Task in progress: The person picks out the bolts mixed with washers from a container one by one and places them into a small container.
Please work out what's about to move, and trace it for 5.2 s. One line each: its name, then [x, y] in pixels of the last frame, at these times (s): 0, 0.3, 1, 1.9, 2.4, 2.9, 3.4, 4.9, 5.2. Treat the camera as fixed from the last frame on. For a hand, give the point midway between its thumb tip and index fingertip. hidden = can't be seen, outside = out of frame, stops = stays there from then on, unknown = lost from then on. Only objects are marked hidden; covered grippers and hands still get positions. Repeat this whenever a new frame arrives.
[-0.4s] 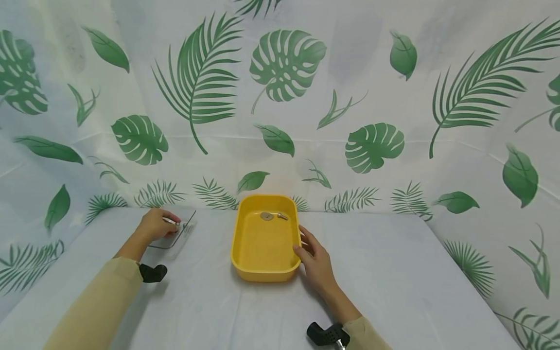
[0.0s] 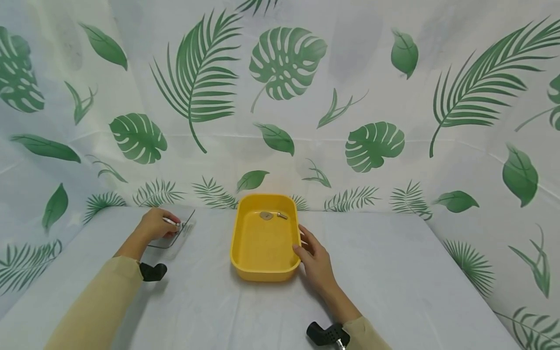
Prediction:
left hand: [189, 228] [189, 228] [187, 224] [220, 203] [246, 202] [277, 203] [285, 210] [296, 219] [298, 220]

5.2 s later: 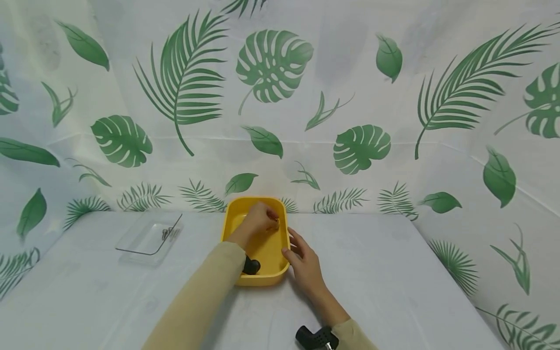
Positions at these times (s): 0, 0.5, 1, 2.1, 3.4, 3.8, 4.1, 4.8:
small silver bolt: hidden hidden hidden hidden [260, 216] [239, 219] [220, 217] [174, 217]
left hand: [287, 222] [288, 223] [288, 226] [289, 224] [270, 217] [250, 217] [231, 216] [188, 214]

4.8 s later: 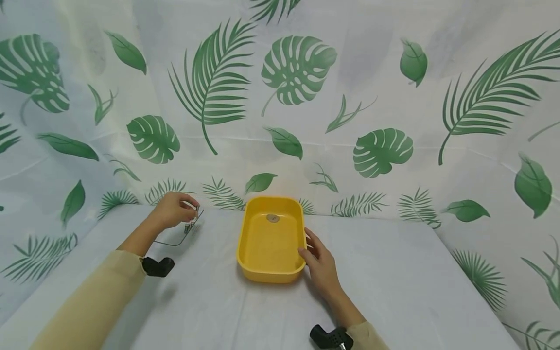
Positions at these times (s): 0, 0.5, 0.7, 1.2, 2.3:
small silver bolt: [197, 212] [188, 217] [184, 219] [185, 226] [185, 227]
left hand: [210, 210] [199, 215] [195, 218] stops

